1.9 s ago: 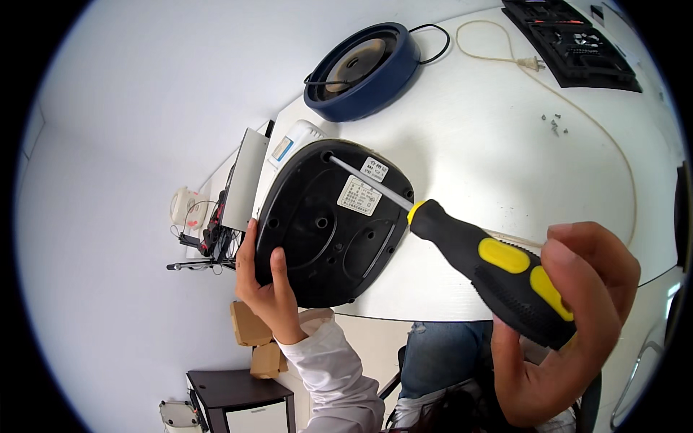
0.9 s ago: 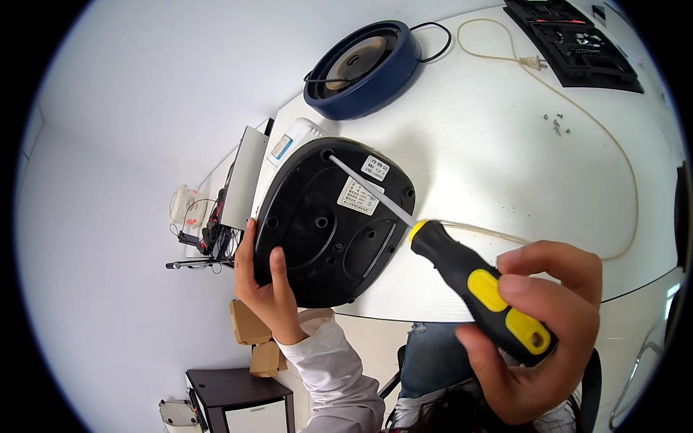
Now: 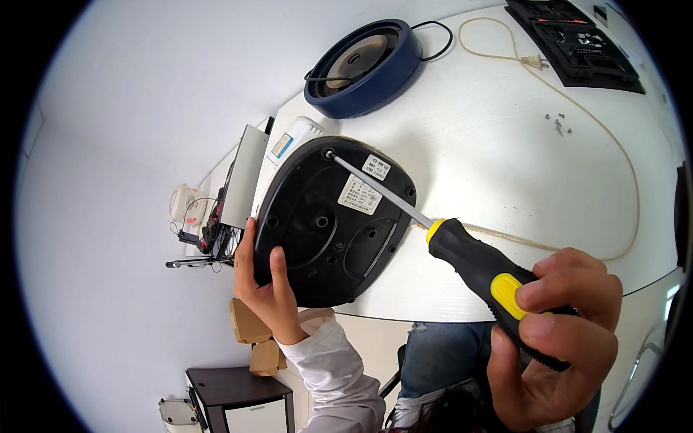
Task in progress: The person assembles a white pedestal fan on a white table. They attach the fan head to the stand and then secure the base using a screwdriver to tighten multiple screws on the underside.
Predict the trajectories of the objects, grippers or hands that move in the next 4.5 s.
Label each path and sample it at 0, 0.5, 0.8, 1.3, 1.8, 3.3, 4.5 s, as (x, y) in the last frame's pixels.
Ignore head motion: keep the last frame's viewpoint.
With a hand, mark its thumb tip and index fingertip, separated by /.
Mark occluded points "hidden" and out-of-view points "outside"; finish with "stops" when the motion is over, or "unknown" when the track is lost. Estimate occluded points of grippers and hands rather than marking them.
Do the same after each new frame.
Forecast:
black and yellow screwdriver: (455, 245) (466, 253) (555, 253) (641, 196) (629, 195) (637, 186) (637, 194)
small silver screw: (329, 155) (334, 158) (391, 144) (568, 129) (557, 131) (561, 126) (567, 127)
left hand: (274, 245)/(248, 222) (275, 242)/(248, 221) (274, 243)/(248, 221) (268, 245)/(247, 224) (269, 246)/(246, 224) (274, 250)/(247, 227) (564, 132)/(566, 128)
right hand: (507, 302)/(518, 306) (520, 315)/(537, 326) (588, 337)/(636, 310) (659, 235)/(675, 222) (647, 227)/(662, 214) (661, 217)/(668, 211) (663, 222)/(668, 218)

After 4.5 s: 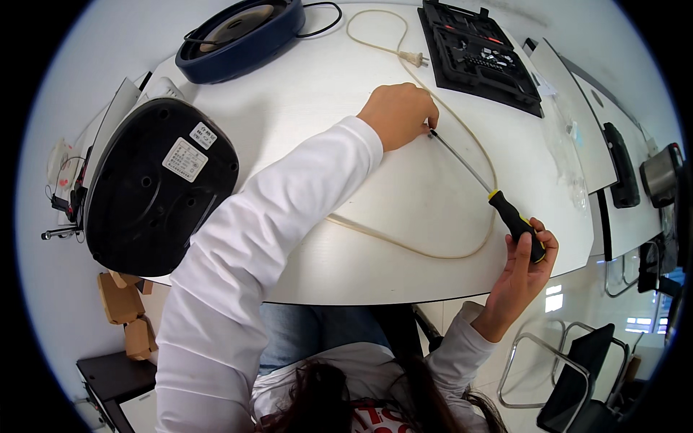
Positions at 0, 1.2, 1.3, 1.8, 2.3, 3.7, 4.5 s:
black and yellow screwdriver: (499, 201) (505, 202) (505, 200) (505, 200) (506, 202) (253, 261) (171, 274)
left hand: (422, 129)/(427, 125) (433, 132)/(429, 120) (435, 131)/(430, 120) (434, 123)/(434, 118) (421, 114)/(424, 109) (106, 215)/(85, 191) (103, 207)/(87, 187)
right hand: (530, 234)/(538, 231) (533, 236)/(539, 232) (532, 235)/(538, 230) (533, 236)/(538, 233) (534, 239)/(538, 235) (304, 351)/(340, 328) (174, 364)/(183, 383)

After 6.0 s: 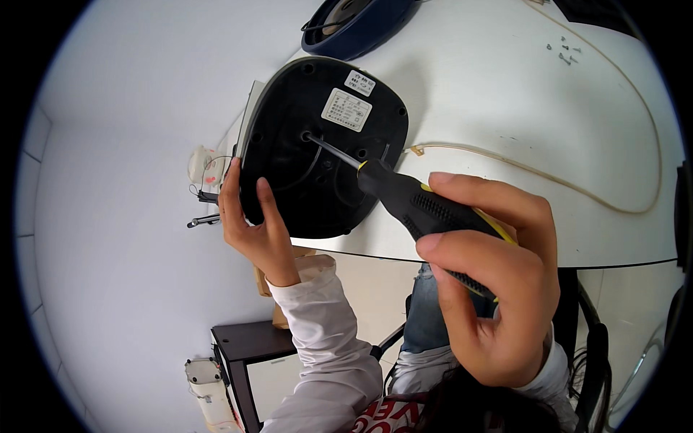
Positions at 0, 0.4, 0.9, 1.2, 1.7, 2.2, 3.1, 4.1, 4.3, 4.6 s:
black and yellow screwdriver: (386, 184) (354, 213) (344, 218) (361, 190) (363, 176) (419, 163) (428, 170) (425, 170) (429, 169) (430, 163)
fan base with black underside: (319, 146) (317, 147) (315, 147) (317, 147) (334, 142) (350, 136) (355, 129) stops
left hand: (259, 178)/(238, 162) (255, 179)/(235, 165) (255, 180)/(235, 165) (256, 179)/(236, 165) (266, 169)/(246, 153) (280, 161)/(254, 143) stops
right hand: (436, 264)/(435, 232) (385, 313)/(380, 322) (355, 327)/(331, 330) (350, 335)/(396, 226) (450, 256)/(427, 204) (468, 206)/(481, 158) (463, 218)/(468, 162) (462, 213)/(440, 143) (477, 212)/(451, 158) (480, 219)/(444, 143)

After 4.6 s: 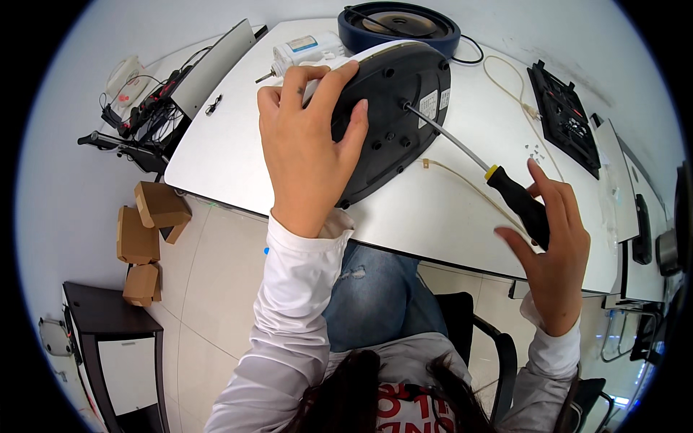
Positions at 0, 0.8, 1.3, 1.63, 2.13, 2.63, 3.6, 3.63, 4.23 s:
black and yellow screwdriver: (499, 180) (496, 179) (486, 192) (491, 188) (484, 196) (491, 182) (472, 211) (471, 210) (475, 199)
fan base with black underside: (394, 120) (392, 120) (391, 119) (392, 117) (389, 117) (380, 119) (373, 116) (372, 117) (381, 115)
left hand: (356, 104)/(354, 71) (352, 105)/(350, 70) (351, 106)/(349, 70) (347, 108)/(341, 69) (344, 106)/(340, 69) (331, 104)/(324, 70) (334, 96)/(319, 62) (331, 98)/(316, 64) (334, 100)/(324, 64)
right hand: (512, 221)/(526, 175) (522, 221)/(520, 180) (510, 237)/(514, 190) (511, 246)/(518, 218) (505, 256)/(511, 218) (499, 267)/(550, 216) (469, 283)/(528, 270) (469, 280)/(526, 269) (478, 268)/(515, 255)

